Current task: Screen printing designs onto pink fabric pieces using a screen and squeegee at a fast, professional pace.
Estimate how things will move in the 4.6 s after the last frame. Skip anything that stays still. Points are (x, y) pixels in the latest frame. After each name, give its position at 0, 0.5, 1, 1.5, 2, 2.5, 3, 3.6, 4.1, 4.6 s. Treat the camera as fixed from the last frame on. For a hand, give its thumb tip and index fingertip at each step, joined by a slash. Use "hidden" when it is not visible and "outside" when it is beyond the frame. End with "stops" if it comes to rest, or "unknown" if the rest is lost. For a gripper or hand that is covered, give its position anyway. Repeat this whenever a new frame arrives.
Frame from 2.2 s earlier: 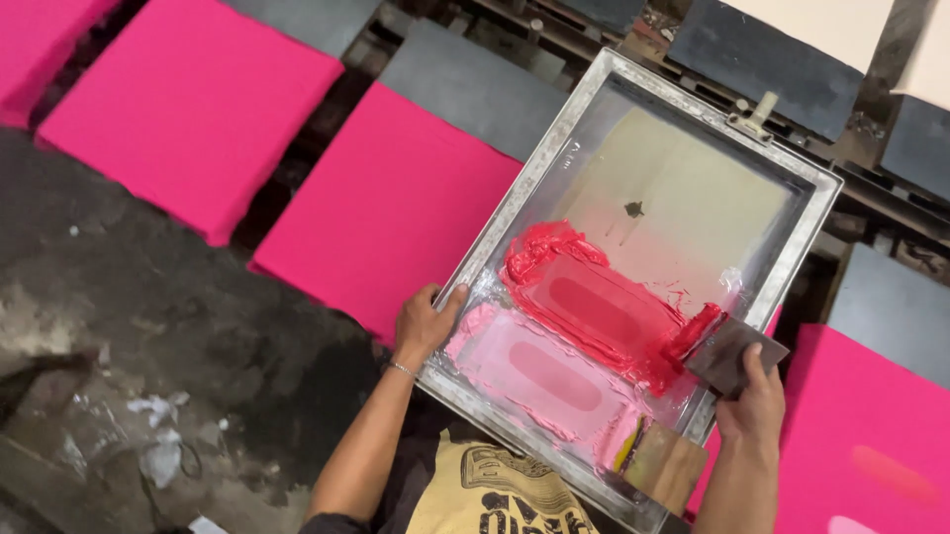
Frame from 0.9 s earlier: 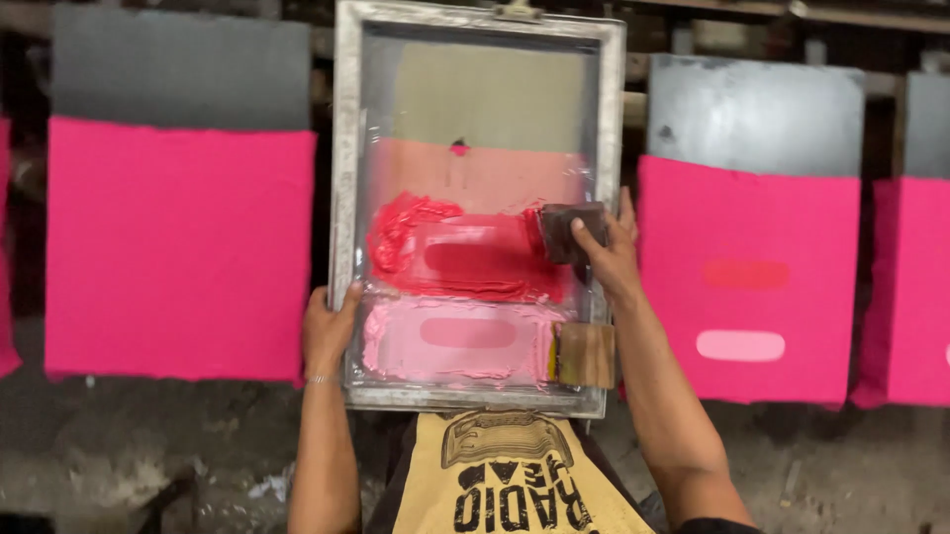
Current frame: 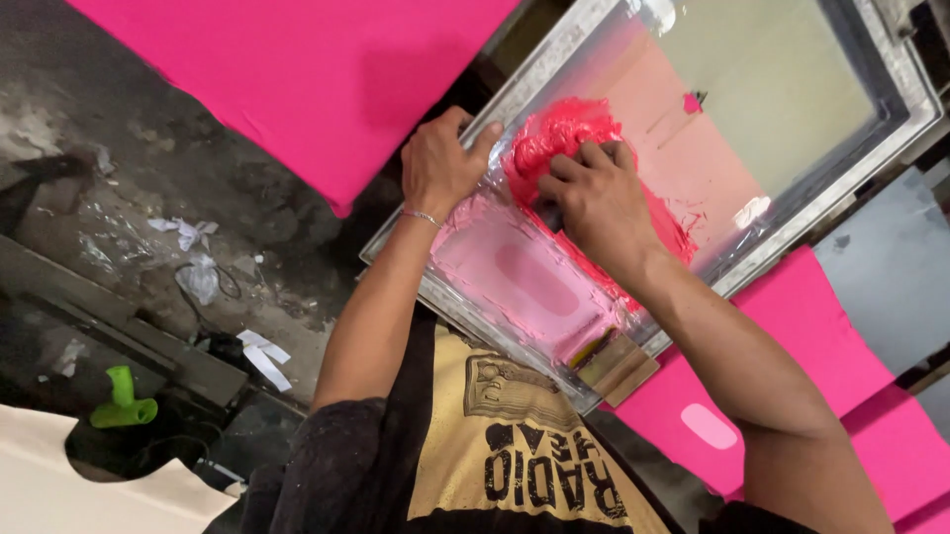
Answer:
metal-framed printing screen: (653, 156) (649, 154) (646, 154) (622, 169) (603, 142) (583, 130) (589, 140) (680, 137) (677, 133) (657, 152)
dark gray squeegee: (557, 208) (666, 286) (570, 193) (650, 246) (675, 282) (700, 294) (713, 300) stops
wooden squeegee with yellow blade: (615, 366) (615, 366) (615, 366) (615, 366) (615, 366) (615, 366) (605, 361) (517, 279) (484, 279) (596, 341)
left hand: (496, 127)/(472, 128) (487, 118)/(455, 123) (480, 123)/(448, 128) (454, 119)/(428, 128) (441, 96)/(418, 102) (411, 86)/(398, 98) (430, 87)/(413, 94) (503, 133)/(474, 115) (510, 127)/(482, 116) (495, 132)/(468, 120)
right hand: (546, 201)/(554, 201) (638, 284)/(646, 284) (539, 189)/(550, 199) (595, 250)/(596, 260) (621, 275)/(631, 260) (629, 276)/(672, 271) (571, 341)/(588, 352) (529, 265)/(523, 256) (511, 232)/(507, 245) (588, 331)/(601, 338)

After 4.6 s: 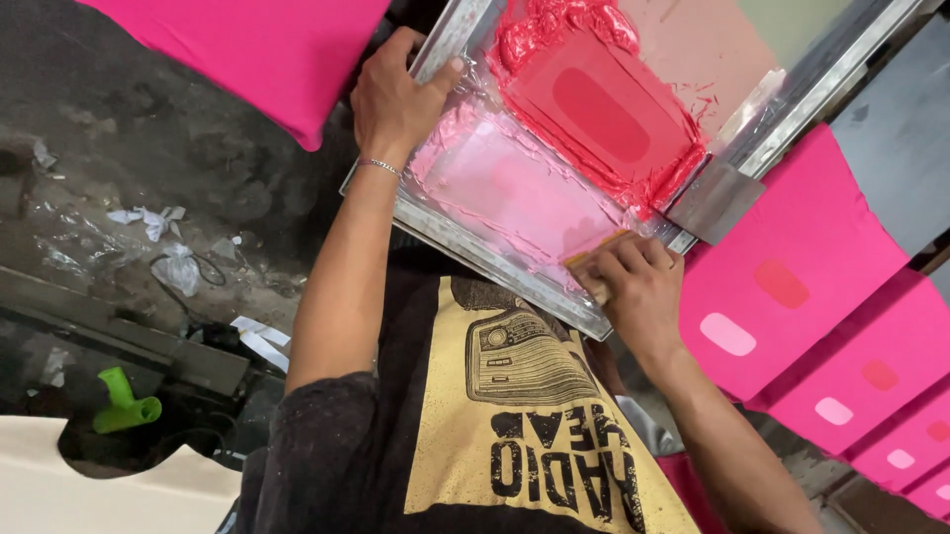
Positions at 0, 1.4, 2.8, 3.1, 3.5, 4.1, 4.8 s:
metal-framed printing screen: (638, 59) (601, 21) outside outside (576, 57) (565, 23) outside
dark gray squeegee: (714, 202) (714, 202) (633, 97) (658, 116) (678, 185) (658, 159) (658, 159)
wooden squeegee with yellow blade: (598, 264) (612, 247) (564, 169) (589, 209) (609, 280) (605, 235) (397, 114)
left hand: (459, 61)/(428, 53) (393, 20)/(362, 20) outside (310, 2)/(299, 32) (350, 51)/(300, 39) (346, 49)/(325, 43) (356, 37)/(334, 33)
right hand: (585, 266)/(599, 270) (591, 244)/(600, 229) (572, 181)/(575, 171) (608, 207)/(605, 199) (614, 261)/(611, 241) (590, 233)/(606, 234) (424, 148)/(445, 141)

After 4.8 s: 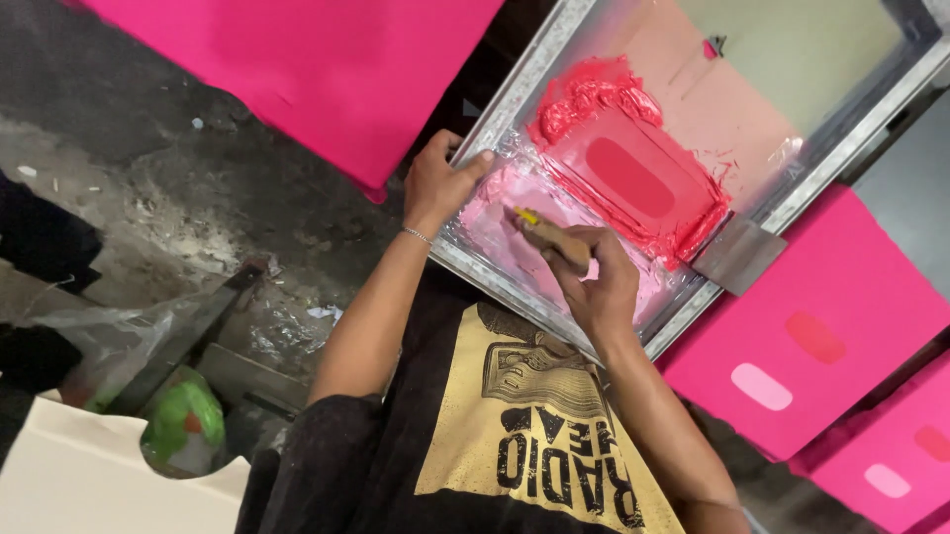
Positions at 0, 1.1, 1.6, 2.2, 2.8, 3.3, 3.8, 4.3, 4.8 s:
metal-framed printing screen: (671, 122) (666, 134) (674, 122) (660, 133) (665, 132) (646, 131) (662, 128) (687, 96) (660, 98)
dark gray squeegee: (738, 254) (738, 254) (738, 254) (738, 254) (738, 254) (738, 254) (736, 244) (591, 172) (570, 156)
wooden squeegee with yellow blade: (552, 240) (590, 283) (552, 263) (562, 276) (643, 318) (656, 330) stops
left hand: (491, 157)/(467, 148) (489, 151)/(462, 151) (488, 147)/(460, 147) (485, 147)/(459, 148) (476, 146)/(454, 140) (465, 143)/(450, 141) (472, 152)/(454, 143) (493, 125)/(472, 96) (494, 118)/(474, 119)
right hand: (548, 250)/(566, 245) (588, 291)/(587, 283) (552, 259)/(553, 251) (557, 267)/(569, 271) (659, 335)/(661, 328) (657, 333)/(680, 333) (733, 247)/(766, 245) (608, 183)/(603, 167) (582, 152)/(563, 148)

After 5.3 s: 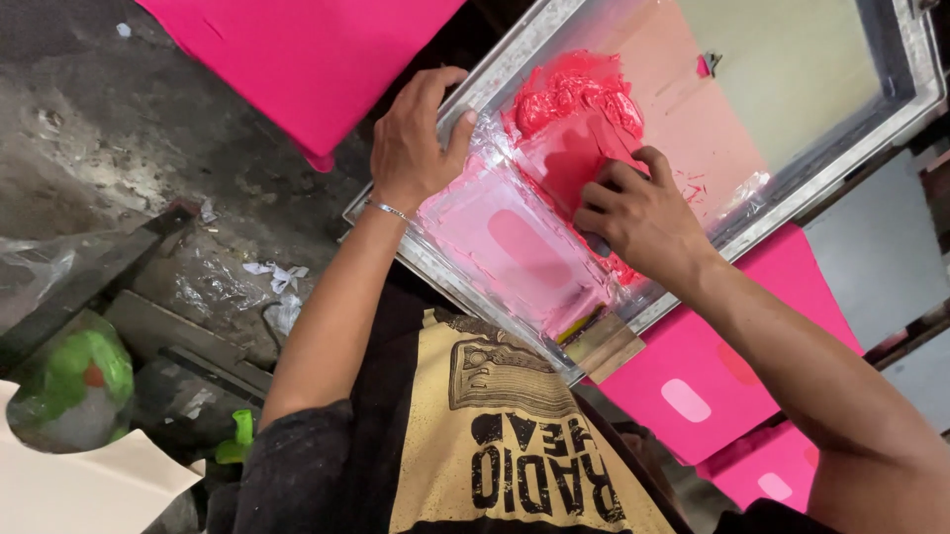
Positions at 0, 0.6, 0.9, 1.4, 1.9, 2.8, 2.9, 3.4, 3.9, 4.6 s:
metal-framed printing screen: (653, 126) (663, 122) (664, 114) (656, 130) (665, 150) (701, 191) (691, 189) (647, 181) (655, 176) (670, 153)
dark gray squeegee: (601, 234) (590, 192) (566, 177) (629, 240) (692, 248) (730, 278) (723, 274) (687, 268) (704, 271) (697, 264)
wooden squeegee with yellow blade: (603, 344) (603, 344) (603, 344) (603, 344) (603, 344) (637, 335) (633, 327) (597, 340) stops
left hand: (473, 109)/(463, 71) (477, 118)/(468, 71) (478, 105)/(443, 47) (479, 98)/(439, 43) (454, 124)/(426, 109) (507, 150)/(464, 130) (511, 147)/(465, 120) (459, 141)/(423, 127) (443, 142)/(413, 136) (467, 140)/(430, 125)
right hand: (594, 209)/(599, 224) (596, 178)/(585, 182) (571, 154)/(578, 169) (634, 219)/(633, 228) (690, 271)/(707, 247) (721, 295)/(762, 268) (693, 303)/(754, 267) (718, 275)/(710, 263) (734, 274)/(735, 261) (719, 256)/(732, 243)

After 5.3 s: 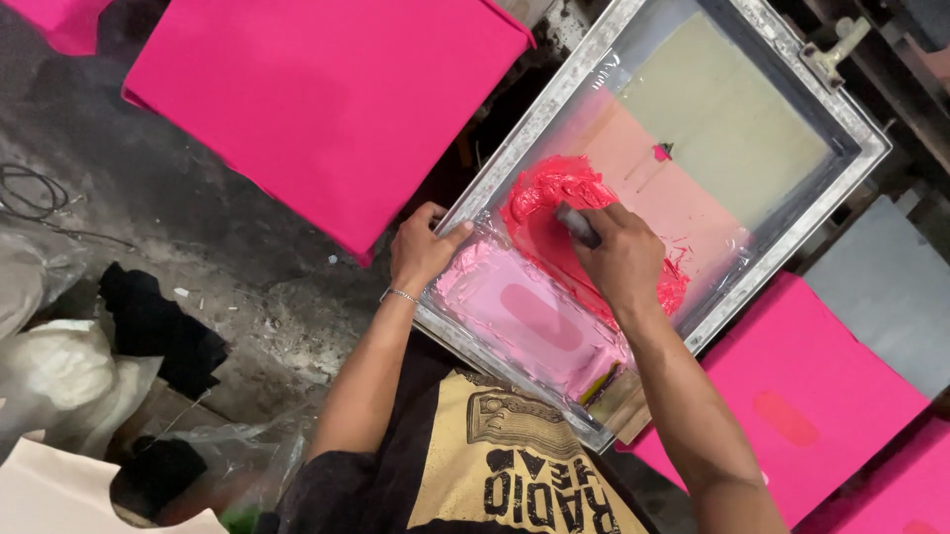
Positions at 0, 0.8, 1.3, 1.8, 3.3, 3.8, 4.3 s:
metal-framed printing screen: (641, 200) (628, 209) (634, 200) (629, 205) (625, 216) (632, 217) (622, 215)
dark gray squeegee: (579, 225) (629, 316) (547, 242) (587, 281) (690, 330) stops
wooden squeegee with yellow blade: (619, 403) (619, 403) (619, 403) (619, 403) (619, 398) (607, 356) (495, 288)
right hand: (578, 245)/(580, 221) (625, 305)/(625, 308) (551, 239)/(554, 236) (581, 271)/(592, 275) (643, 393)/(662, 400) (593, 360)/(618, 363) (496, 309)/(503, 291)

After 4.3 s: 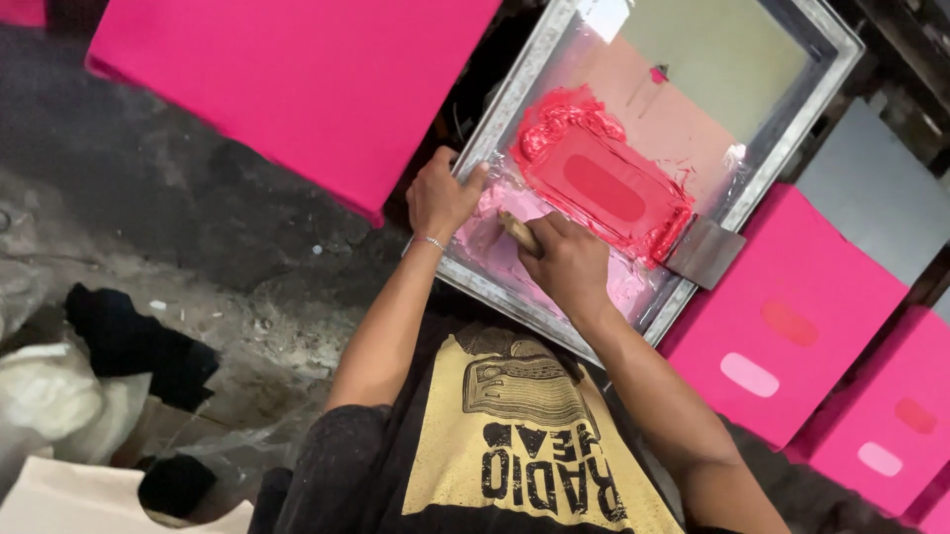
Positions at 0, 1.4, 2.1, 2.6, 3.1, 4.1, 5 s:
metal-framed printing screen: (638, 141) (647, 138) (637, 150) (640, 154) (647, 158) (638, 165) (656, 147)
wooden squeegee with yellow blade: (520, 233) (509, 252) (602, 301) (670, 315) (676, 317) (672, 314) (580, 285)
left hand: (482, 168)/(459, 162) (484, 162)/(453, 160) (480, 156)/(448, 162) (465, 174)/(432, 177) (468, 174)/(444, 187) (472, 183)/(443, 192) (477, 193)/(450, 186)
right hand: (524, 252)/(530, 232) (508, 242)/(510, 241) (603, 300)/(600, 295) (659, 308)/(671, 302) (683, 311)/(685, 303) (681, 310)/(675, 298) unknown

